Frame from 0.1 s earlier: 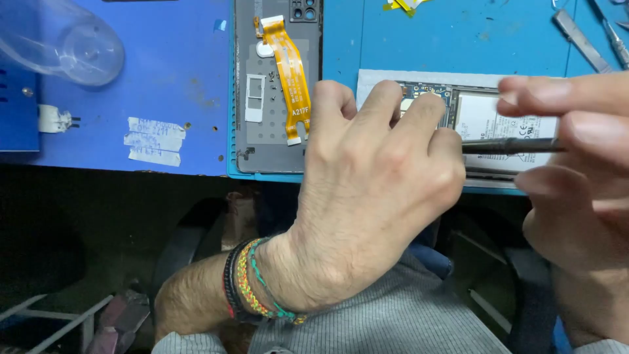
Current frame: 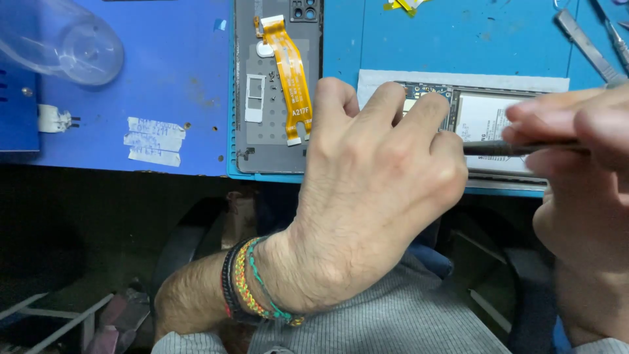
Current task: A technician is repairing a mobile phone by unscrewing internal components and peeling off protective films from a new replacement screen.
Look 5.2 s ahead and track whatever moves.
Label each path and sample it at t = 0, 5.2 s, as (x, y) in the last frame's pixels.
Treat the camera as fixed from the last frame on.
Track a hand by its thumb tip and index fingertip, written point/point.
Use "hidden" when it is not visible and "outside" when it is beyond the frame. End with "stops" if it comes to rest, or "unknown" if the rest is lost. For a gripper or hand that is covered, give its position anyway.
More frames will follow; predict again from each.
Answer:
left hand: (412, 137)/(414, 179) (147, 111)/outside

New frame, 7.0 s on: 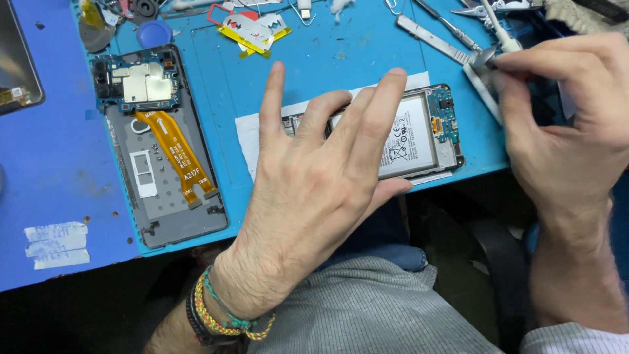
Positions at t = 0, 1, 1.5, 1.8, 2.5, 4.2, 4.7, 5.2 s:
phone frame with Samsung battery: (378, 140) (374, 138) (367, 141) (363, 142) (363, 142) (377, 145) stops
dark precision screwdriver: (486, 71) (513, 74) stops
small blue charging-port board: (445, 116) (445, 116) (445, 116) (445, 116) (430, 120) hidden (157, 99) (157, 99)
left hand: (406, 189)/(396, 73) (400, 192)/(385, 85) (395, 196)/(378, 91) (396, 195)/(378, 93) (394, 196)/(379, 91) (345, 318)/(315, 329) (320, 318)/(310, 315) (322, 196)/(274, 126)
right hand: (502, 55)/(508, 57) (453, 182)/(455, 126) (456, 190)/(446, 134) (438, 209)/(445, 127) (481, 183)/(440, 132) (121, 57)/(156, 62) (231, 38)/(233, 13) unknown

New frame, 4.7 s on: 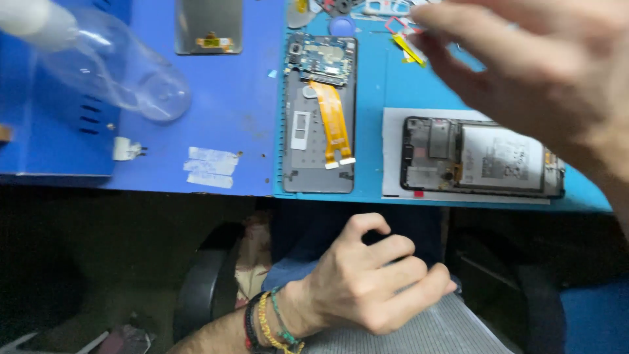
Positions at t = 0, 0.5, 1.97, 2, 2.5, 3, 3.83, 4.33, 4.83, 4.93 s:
phone frame with Samsung battery: (482, 157) (482, 157) (482, 157) (482, 157) (482, 157) (488, 166) (474, 174) (456, 188) stops
dark precision screwdriver: outside outside hidden hidden hidden outside (627, 132) stops
thin metal pry spatula: (601, 99) (601, 99) (601, 99) (601, 99) (601, 99) (601, 99) outside outside (612, 273) (606, 266)
left hand: (455, 274)/(435, 273) (448, 185)/(447, 117) (425, 199)/(391, 90) (428, 199)/(396, 90) (486, 200)/(510, 146) (512, 208)/(559, 147) (555, 191)/(610, 197) (542, 190)/(548, 179) (542, 205)/(540, 196) (542, 206)/(538, 197)

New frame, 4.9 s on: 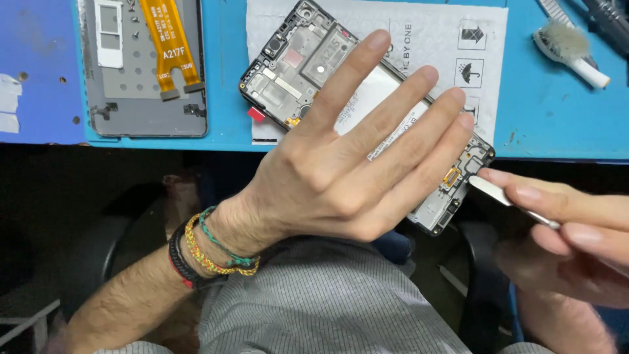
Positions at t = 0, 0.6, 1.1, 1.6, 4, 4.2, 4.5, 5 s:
phone frame with Samsung battery: (366, 116) (354, 124) (358, 124) (364, 122) (387, 104) (396, 110) (381, 107) (371, 73)
thin metal pry spatula: (553, 225) (528, 237) (514, 238) (502, 235) outside outside stops
left hand: (461, 138)/(460, 124) (433, 170)/(449, 137) (439, 166)/(453, 133) (446, 159)/(461, 130) (470, 105)/(461, 125) (395, 208)/(483, 48) (338, 183)/outside (312, 136)/outside
right hand: (530, 237)/(532, 197) (528, 242)/(501, 194) (492, 218)/(495, 205) (479, 225)/(487, 213) (613, 23)/outside (552, 105)/(608, 22) (428, 193)/(473, 67) (421, 144)/(421, 3)

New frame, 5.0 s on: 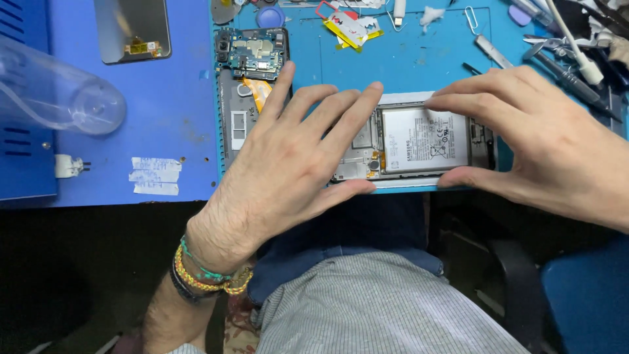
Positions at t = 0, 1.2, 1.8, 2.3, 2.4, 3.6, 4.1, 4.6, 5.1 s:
phone frame with Samsung battery: (408, 141) (417, 133) (432, 141) (382, 68) (333, 82) (255, 105) (255, 108) (255, 108) (268, 93)
left hand: (372, 185)/(376, 87) (407, 167)/(423, 49) (422, 157)/(491, 18) (132, 66)/(78, 3) (149, 136)/(134, 94) (273, 192)/(180, 127) (278, 190)/(185, 127) (256, 177)/(159, 123) (297, 104)/(205, 16)
right hand: (448, 184)/(438, 99) (442, 174)/(483, 69) (485, 131)/(459, 60) (410, 97)/(411, 50) (360, 110)/(362, 52) (273, 125)/(273, 61) (500, 11)/(489, 20) (570, 119)/(574, 101) (553, 91)/(575, 72)

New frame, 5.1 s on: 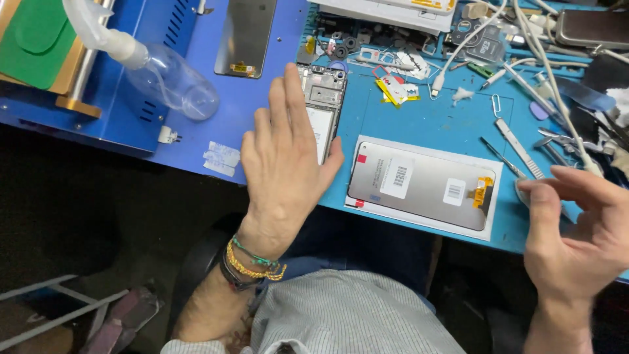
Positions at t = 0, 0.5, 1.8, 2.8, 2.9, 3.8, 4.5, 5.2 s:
phone frame with Samsung battery: (316, 123) (320, 125) (261, 107) (319, 119) (310, 113) stops
left hand: (335, 136)/(289, 68) (342, 129)/(291, 55) (291, 100)/(208, 27) (336, 123)/(297, 43) (339, 116)/(288, 39) (308, 154)/(315, 153) (419, 203)/(410, 127) (423, 204)/(378, 145)
right hand: (539, 179)/(558, 169) (533, 177)/(551, 166) (534, 150)/(546, 133) (530, 152)/(542, 138) (536, 159)/(549, 144) (444, 273)/(424, 329) (615, 236)/(619, 225) (415, 163)/(419, 152)

